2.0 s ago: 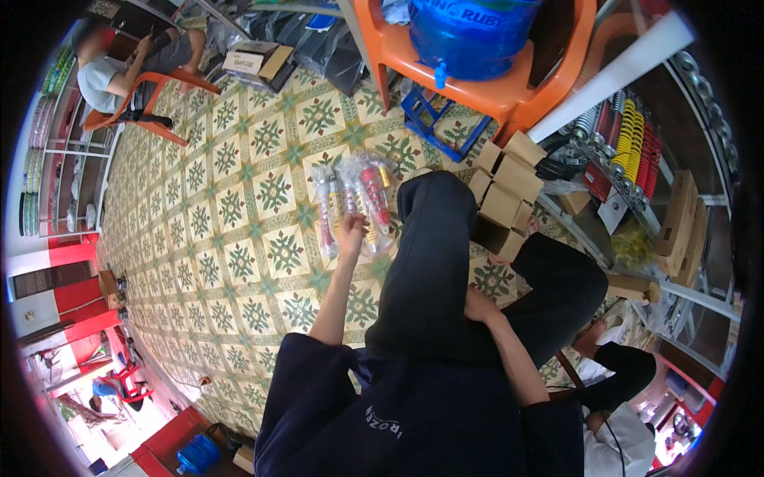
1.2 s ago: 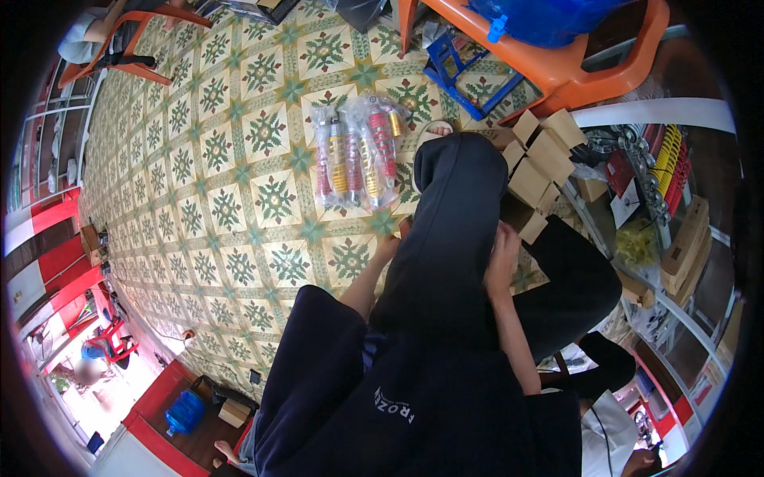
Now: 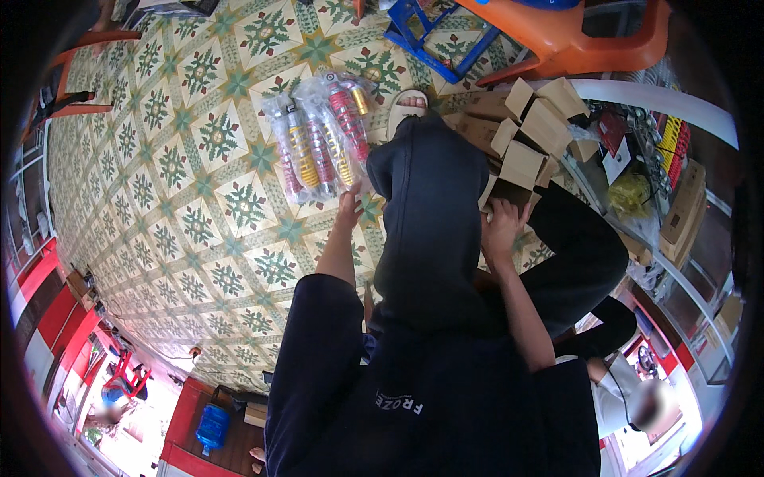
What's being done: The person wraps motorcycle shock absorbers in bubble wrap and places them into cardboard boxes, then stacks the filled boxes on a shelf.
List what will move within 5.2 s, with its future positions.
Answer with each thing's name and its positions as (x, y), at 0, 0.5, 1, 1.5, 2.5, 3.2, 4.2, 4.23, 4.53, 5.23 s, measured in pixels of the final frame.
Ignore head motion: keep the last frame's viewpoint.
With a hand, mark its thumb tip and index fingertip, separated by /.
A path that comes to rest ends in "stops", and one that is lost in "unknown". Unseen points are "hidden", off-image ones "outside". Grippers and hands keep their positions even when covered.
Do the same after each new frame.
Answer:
plastic-wrapped yellow shock absorber: (335, 145) (325, 145) (328, 145) (323, 142) (320, 123) (614, 272) (517, 181) (512, 184) (511, 181) (502, 187)
long Yamaha cardboard box: (511, 191) (504, 188) (508, 187) (508, 190) (493, 186) (532, 177) (532, 177) (532, 177) (532, 177) (513, 190)
left hand: (354, 187)/(349, 184) (352, 186)/(340, 187) (355, 179)/(349, 180) (330, 164)/(335, 163) (307, 193)/(318, 191) (537, 271)/(559, 225) (494, 191)/(500, 172) (491, 192)/(497, 174) (488, 190)/(496, 172) (469, 181)/(474, 149)
right hand: (486, 212)/(490, 202) (487, 210)/(491, 199) (490, 213)/(492, 200) (493, 214)/(494, 202) (482, 202)/(499, 177) (665, 240)/(658, 228) (515, 197)/(521, 180) (511, 197)/(516, 182) (502, 196)/(508, 181) (494, 196)/(500, 180)

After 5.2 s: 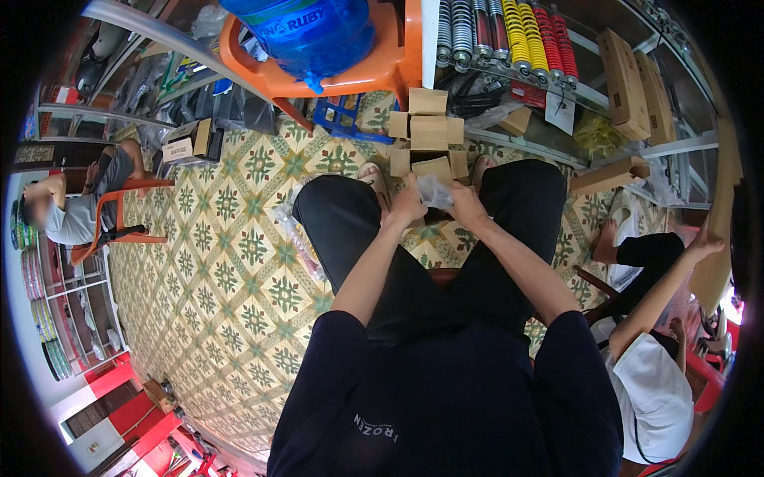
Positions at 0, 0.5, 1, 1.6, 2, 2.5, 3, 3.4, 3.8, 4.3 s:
plastic-wrapped yellow shock absorber: (433, 193) (436, 198) (438, 195) (450, 196) (444, 196) (452, 192) (450, 200) (452, 195) (450, 199) (446, 205)
left hand: (422, 206)/(416, 180) (424, 203)/(416, 176) (421, 200)/(415, 176) (437, 209)/(438, 198) (446, 203)/(448, 196) (452, 201)/(448, 199) (447, 198)/(444, 191) (453, 209)/(454, 202) (452, 210)/(452, 198) (358, 197)/(359, 187)
right hand: (443, 206)/(440, 191) (456, 203)/(449, 201) (455, 197)/(458, 191) (455, 194)/(458, 191) (451, 187)/(453, 196) (456, 195)/(451, 188) (457, 208)/(454, 197) (461, 202)/(457, 191) (456, 223)/(457, 201) (455, 218)/(460, 200)

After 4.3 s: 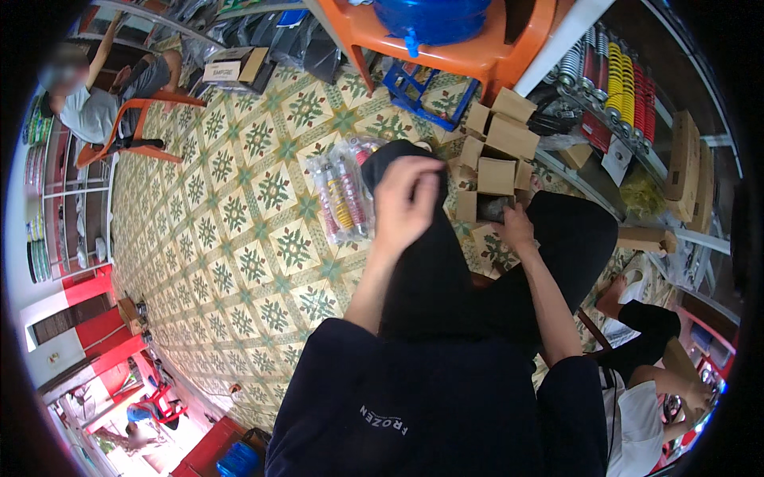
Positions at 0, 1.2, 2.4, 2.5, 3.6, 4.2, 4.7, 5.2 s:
plastic-wrapped yellow shock absorber: (338, 202) (338, 202) (330, 195) (332, 193) (398, 208) (500, 173) (504, 173) (509, 186)
long Yamaha cardboard box: (492, 203) (513, 212) (508, 215) (509, 215) (489, 203) (501, 195) (497, 202) (487, 206)
left hand: (430, 178)/(435, 167) (355, 239)/(354, 237) (332, 213)/(342, 215) (335, 210)/(345, 213) (401, 218)/(421, 194) (500, 173)/(498, 162) (507, 182)/(500, 168) (505, 199)/(500, 175)
right hand: (495, 226)/(505, 210) (507, 237)/(517, 215) (506, 233)/(513, 214) (508, 235)/(515, 216) (499, 226)/(501, 214) (496, 217)/(497, 213) (492, 224)/(500, 212) (491, 223)/(495, 213)

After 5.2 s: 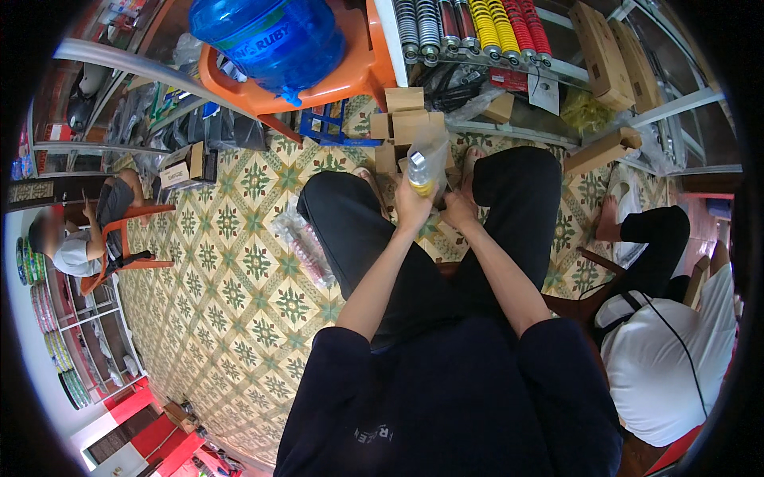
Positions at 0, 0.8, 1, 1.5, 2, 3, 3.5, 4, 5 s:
plastic-wrapped yellow shock absorber: (423, 174) (443, 196) (442, 197) (443, 201) (441, 205) (433, 212) (441, 207) hidden hidden
left hand: (437, 185)/(423, 166) (436, 207)/(435, 190) (436, 210)/(436, 194) (437, 213)/(439, 199) (432, 208)/(435, 203) (423, 212)/(421, 210) (424, 216)/(411, 195) (423, 214)/(412, 196) (434, 219)/(424, 187)
right hand: (445, 212)/(446, 201) (438, 211)/(442, 193) (437, 211)/(443, 193) (443, 214)/(445, 202) (447, 215)/(446, 205) (445, 221)/(444, 200) (449, 198)/(460, 191) (447, 205)/(453, 196) (448, 191)/(448, 188)

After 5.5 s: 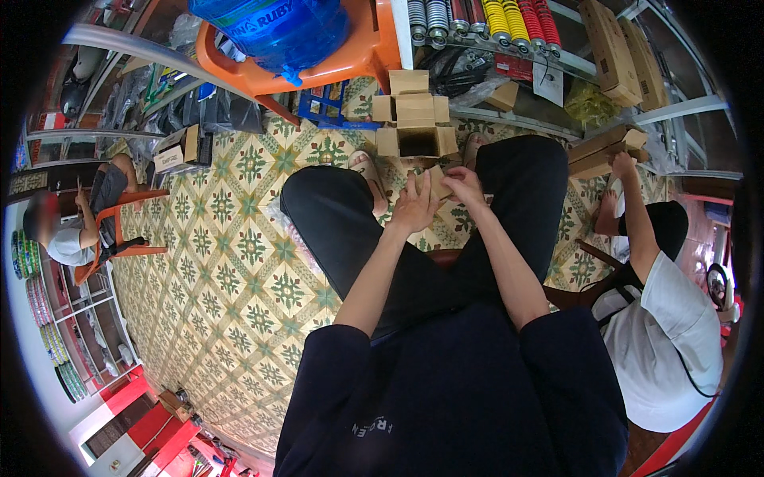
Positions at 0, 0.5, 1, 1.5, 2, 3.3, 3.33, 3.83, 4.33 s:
long Yamaha cardboard box: (436, 186) (435, 188) (435, 190) (439, 190) (459, 200) (440, 220) (444, 219) (513, 205) (513, 188)
left hand: (436, 202)/(426, 171) (429, 206)/(420, 168) (425, 201)/(415, 166) (424, 195)/(418, 190) (427, 201)/(425, 208) (427, 188)/(418, 204) (430, 186)/(419, 202) (402, 121)/(400, 159) (407, 148)/(427, 138)
right hand: (443, 178)/(447, 173) (441, 188)/(446, 172) (437, 214)/(451, 168) (447, 205)/(470, 171) (462, 205)/(483, 175) (458, 237)/(471, 193) (461, 240)/(476, 195) (600, 243)/(598, 217) (584, 228)/(567, 215)

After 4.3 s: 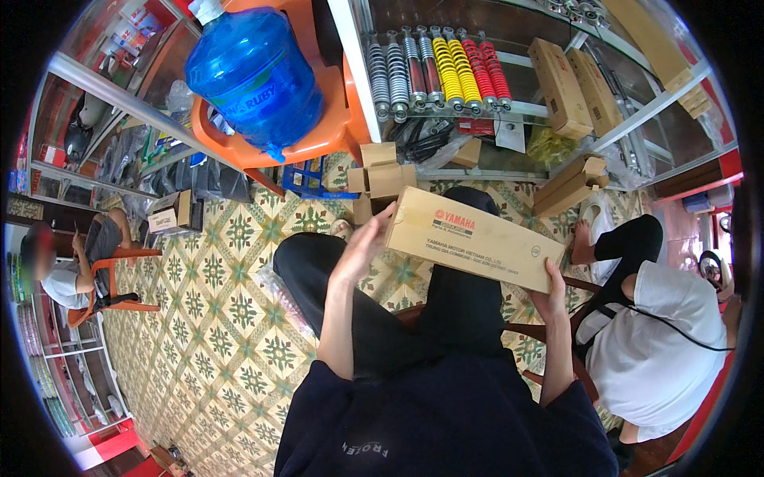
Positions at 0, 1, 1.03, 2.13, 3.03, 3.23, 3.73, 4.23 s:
long Yamaha cardboard box: (474, 240) (546, 177) (550, 174) (545, 114) (530, 77) (532, 78) (526, 76) (526, 76)
left hand: (375, 217)/(393, 205) (527, 154)/(515, 141) (536, 154)/(520, 141) (537, 145)/(524, 138) (541, 167)/(530, 158) (545, 168)/(535, 160) (540, 174)/(526, 161) (548, 191)/(543, 178)
right hand: (549, 261)/(533, 253) (568, 257)/(561, 236) (568, 254)/(563, 233) (554, 156)/(554, 160) (552, 111)/(570, 126) (545, 114)/(569, 127) (522, 117)/(558, 125) (516, 123)/(540, 124)

